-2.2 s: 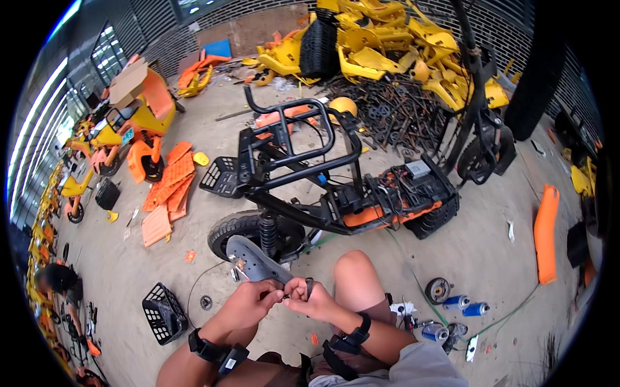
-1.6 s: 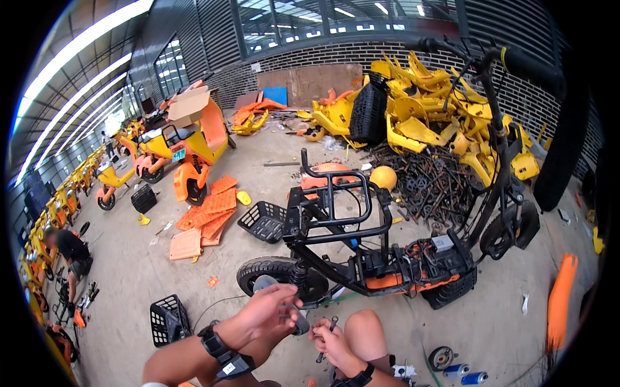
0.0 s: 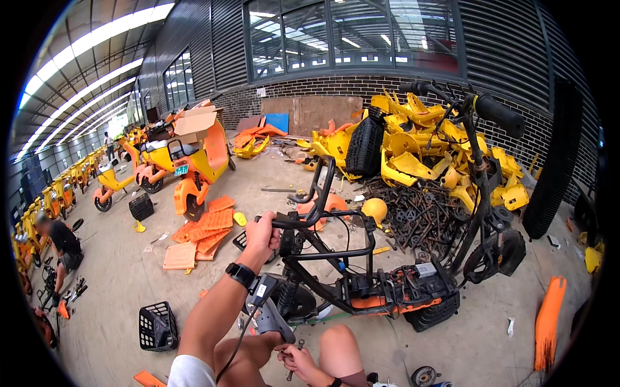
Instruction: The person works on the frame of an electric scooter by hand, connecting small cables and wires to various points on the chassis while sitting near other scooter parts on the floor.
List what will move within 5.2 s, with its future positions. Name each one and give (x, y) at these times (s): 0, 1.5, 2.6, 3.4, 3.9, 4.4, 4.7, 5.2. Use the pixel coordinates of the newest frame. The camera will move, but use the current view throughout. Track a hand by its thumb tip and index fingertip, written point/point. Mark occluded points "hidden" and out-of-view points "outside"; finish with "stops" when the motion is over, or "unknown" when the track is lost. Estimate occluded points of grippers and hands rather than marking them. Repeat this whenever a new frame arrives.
black tubular rear rack: (315, 198) (351, 344) (402, 353) (396, 347) (387, 354) stops
dark socket bit tool: (294, 360) hidden (429, 363) (403, 353) (394, 345) (361, 299) (307, 234) (295, 241)
left hand: (275, 214)/(275, 225) (263, 331)/(275, 335) (260, 298)/(265, 309) (254, 301)/(256, 313) (269, 306)/(271, 318) (276, 312)/(279, 321) (280, 310)/(283, 318) (281, 310)/(284, 318)
right hand: (287, 349)/(279, 349) (400, 266)/(399, 282) (403, 344)/(408, 347) (400, 361)/(400, 358) (387, 342)/(393, 345) (345, 294)/(343, 287) (297, 242)/(301, 239) (298, 246)/(295, 242)

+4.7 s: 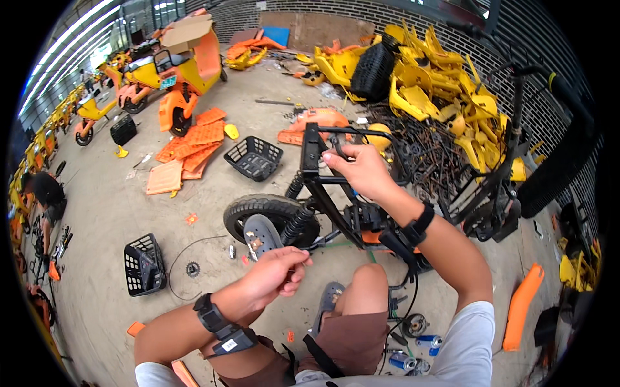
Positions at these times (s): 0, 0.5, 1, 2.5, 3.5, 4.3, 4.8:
dark socket bit tool: (341, 153) (319, 160) (327, 156) (320, 158) (324, 145) (364, 319) hidden
left hand: (305, 253)/(309, 264) (307, 253)/(311, 263) (315, 255)/(316, 267) (306, 249)/(309, 261) (276, 248)/(278, 262) (280, 254)/(285, 259) (273, 248)/(279, 251)
right hand: (329, 162)/(331, 158) (324, 167)/(319, 161) (319, 165)/(325, 161) (319, 171)/(317, 161) (315, 163)/(322, 152) (364, 306)/(361, 303) (376, 333)/(372, 336)

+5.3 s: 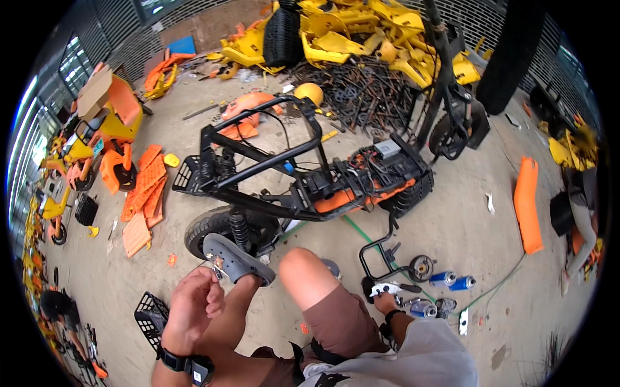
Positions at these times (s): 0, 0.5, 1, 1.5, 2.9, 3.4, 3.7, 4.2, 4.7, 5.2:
left hand: (205, 274)/(213, 281) (186, 268)/(189, 284) (177, 275)/(181, 292) (151, 276)/(152, 288) (207, 272)/(214, 285) (193, 274)/(208, 290) (203, 276)/(210, 293) (208, 274)/(211, 292) (127, 253)/(131, 272) (149, 299)/(151, 310)
right hand: (374, 296)/(378, 297) (369, 297)/(375, 297) (371, 306)/(375, 305) (376, 324)/(376, 326) (373, 281)/(380, 283) (381, 298)/(387, 298) (377, 297)/(384, 295) (375, 285)/(380, 285) (398, 282)/(392, 286) (313, 221)/(312, 230)

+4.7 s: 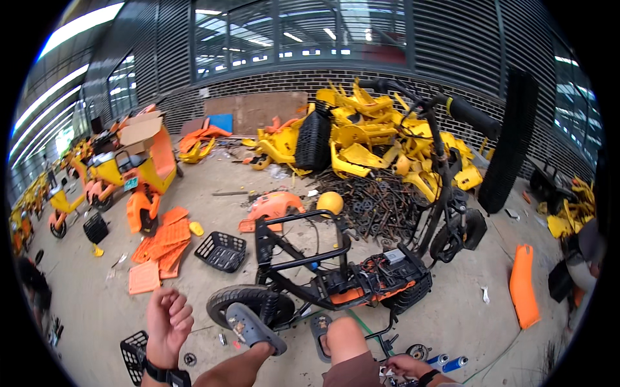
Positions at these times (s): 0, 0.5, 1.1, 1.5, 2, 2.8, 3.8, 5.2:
dark socket bit tool: hidden (334, 306) (273, 247) (274, 248) (274, 246) (272, 244) (270, 251) (327, 273)
left hand: (167, 285)/(166, 301) (164, 329)/(163, 338) (198, 337)/(209, 349) (238, 319)/(251, 330) (236, 320)/(248, 327) (233, 317)/(244, 325) (233, 321)/(244, 332) (260, 332)/(270, 340)
right hand: (388, 363)/(382, 367) (326, 298)/(323, 305) (266, 252)/(265, 248) (267, 255)/(267, 252) (267, 253)/(265, 249) (267, 254)/(268, 249) (260, 261)/(264, 250) (313, 234)/(310, 271)

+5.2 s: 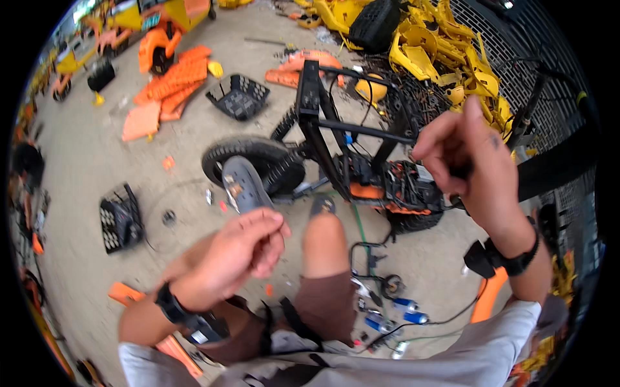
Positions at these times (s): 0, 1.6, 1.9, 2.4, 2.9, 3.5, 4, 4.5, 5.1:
dark socket bit tool: (457, 169) hidden (576, 213) hidden hidden (392, 75) (397, 100) hidden hidden
flat metal wrench: hidden (321, 178) (300, 178) (288, 208) (382, 97) (362, 88) (356, 98) (355, 130) (277, 94)
left hand: (279, 215)/(289, 231) (287, 199)/(296, 219) (282, 199)/(297, 216) (255, 171)/(307, 227) (282, 185)/(309, 228) (282, 198)/(300, 234) (284, 205)/(298, 235) (290, 214)/(300, 237) (285, 210)/(292, 230)
right hand: (468, 100)/(423, 152) (571, 226)/(580, 202) (536, 219)/(559, 155) (317, 216)/(310, 198) (387, 116)/(374, 114) (388, 80)/(375, 86) (379, 93)/(373, 95) (358, 122)/(347, 131) (296, 93)/(284, 91)

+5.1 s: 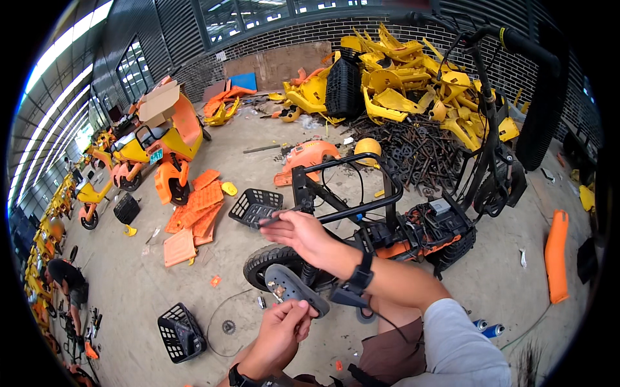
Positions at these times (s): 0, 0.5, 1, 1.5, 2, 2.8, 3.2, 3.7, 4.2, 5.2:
flat metal wrench: (271, 221) (326, 193) hidden hidden hidden hidden hidden hidden hidden hidden
left hand: (304, 303)/(316, 315) (321, 316)/(330, 325) (315, 313)/(324, 321) stops
right hand: (284, 214)/(276, 216) (334, 203)/(326, 202) (312, 209)/(314, 202) (310, 206)/(315, 201) (309, 205)/(306, 192) (311, 210)/(312, 196) (313, 206)/(310, 196) (311, 207)/(310, 195) stops

